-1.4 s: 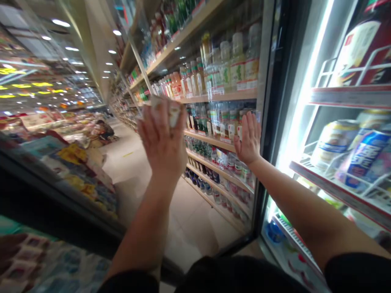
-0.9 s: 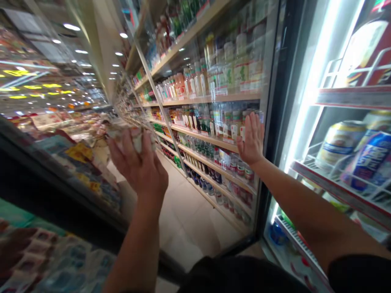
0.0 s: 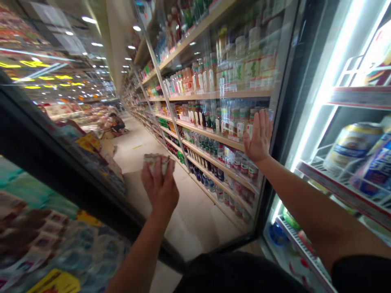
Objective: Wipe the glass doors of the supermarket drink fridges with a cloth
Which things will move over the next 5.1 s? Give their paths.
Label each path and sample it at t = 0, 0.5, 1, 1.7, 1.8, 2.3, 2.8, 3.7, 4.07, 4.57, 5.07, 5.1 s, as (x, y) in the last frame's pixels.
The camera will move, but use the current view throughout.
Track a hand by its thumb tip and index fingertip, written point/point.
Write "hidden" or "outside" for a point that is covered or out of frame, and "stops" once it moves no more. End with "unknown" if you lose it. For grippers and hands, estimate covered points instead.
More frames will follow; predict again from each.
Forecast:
crumpled beige cloth: (158, 164) (195, 151) (148, 140) (191, 146) (212, 156) (203, 167) (167, 154) (189, 169) (148, 145) (157, 157) (159, 169) (159, 172)
dark-framed glass fridge door: (180, 137) (179, 137) (176, 137) (184, 135) (186, 134) (189, 135) (185, 136) (185, 140) (184, 140) (181, 140) stops
left hand: (173, 177)/(175, 164) (194, 161)/(205, 148) (167, 155)/(167, 136) (198, 159)/(199, 144) (210, 164)/(218, 152) (198, 172)/(209, 164) (172, 162)/(174, 152) (189, 174)/(196, 165) (165, 153)/(149, 138) (166, 165)/(159, 150) (169, 178)/(158, 166) (168, 181)/(158, 169)
right hand: (245, 135)/(257, 114) (246, 136)/(258, 114) (247, 136)/(258, 114) (229, 142)/(251, 113) (228, 141)/(251, 113) (229, 139)/(250, 114) (229, 141)/(251, 114) (229, 142)/(253, 115) (228, 143)/(253, 115) (228, 143)/(253, 115) (228, 158)/(242, 136) (225, 162)/(239, 139)

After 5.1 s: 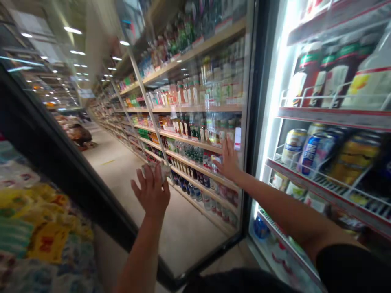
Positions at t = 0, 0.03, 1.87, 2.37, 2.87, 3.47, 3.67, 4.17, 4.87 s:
crumpled beige cloth: (157, 171) (157, 174) outside (312, 194) (270, 134) (320, 155) (378, 100) outside (352, 124)
dark-framed glass fridge door: (168, 151) (168, 152) outside stops
left hand: (165, 180)/(157, 167) (164, 183)/(158, 170) outside (295, 204)/(308, 190) (268, 145)/(271, 132) (298, 158)/(316, 153) (307, 126)/(315, 99) (302, 115)/(307, 89) (303, 116)/(304, 88)

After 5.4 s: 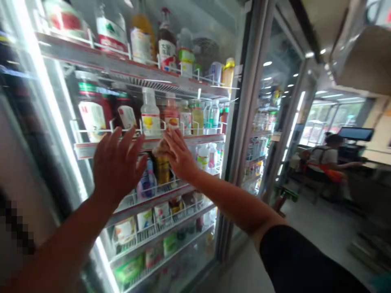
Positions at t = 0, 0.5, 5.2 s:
crumpled beige cloth: (164, 147) (188, 153) (160, 193)
left hand: (151, 158)/(150, 139) (170, 168)/(184, 156) (160, 198)/(166, 186)
right hand: (169, 150)/(163, 131) (195, 153)/(185, 143) (191, 176)/(189, 168)

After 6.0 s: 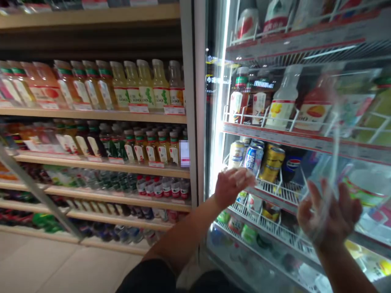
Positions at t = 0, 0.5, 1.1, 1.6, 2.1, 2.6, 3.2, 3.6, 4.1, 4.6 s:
crumpled beige cloth: (243, 177) (252, 196) (249, 172) (246, 162) (245, 164) (248, 163) (293, 197) (289, 194) (328, 178) (323, 166)
left hand: (245, 181)/(252, 177) (250, 194)/(259, 185) (254, 190)/(258, 173) (252, 182)/(253, 162) (251, 182)/(249, 163) (250, 177)/(254, 163) (280, 196)/(303, 194) (285, 202)/(304, 202) (236, 174)/(233, 157) (236, 174)/(235, 158)
right hand: (305, 198)/(310, 185) (305, 197)/(310, 183) (307, 199)/(310, 184) (306, 198)/(310, 184) (306, 198)/(309, 184) (308, 198)/(310, 183) (323, 210)/(312, 195) (291, 209)/(291, 193) (325, 189)/(326, 178) (308, 176)/(313, 160)

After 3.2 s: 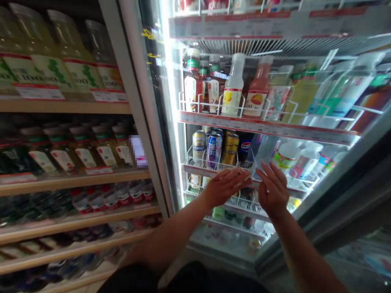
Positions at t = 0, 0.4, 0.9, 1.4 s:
crumpled beige cloth: (244, 176) (241, 174) (265, 156) (261, 147)
left hand: (236, 178)/(251, 172) (239, 181)/(252, 178) (197, 165)/(192, 150) (198, 166)/(194, 150)
right hand: (264, 181)/(256, 171) (243, 187)/(241, 174) (264, 165)/(263, 156) (252, 157)/(255, 143)

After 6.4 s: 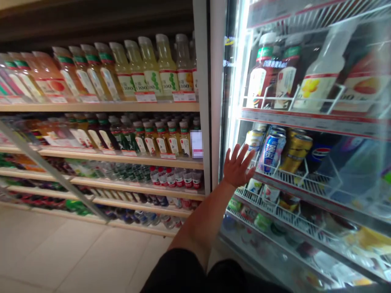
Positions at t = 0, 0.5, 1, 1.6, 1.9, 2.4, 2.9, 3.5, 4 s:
crumpled beige cloth: hidden hidden outside (302, 185) outside (384, 233) (368, 209) (384, 138) (324, 115)

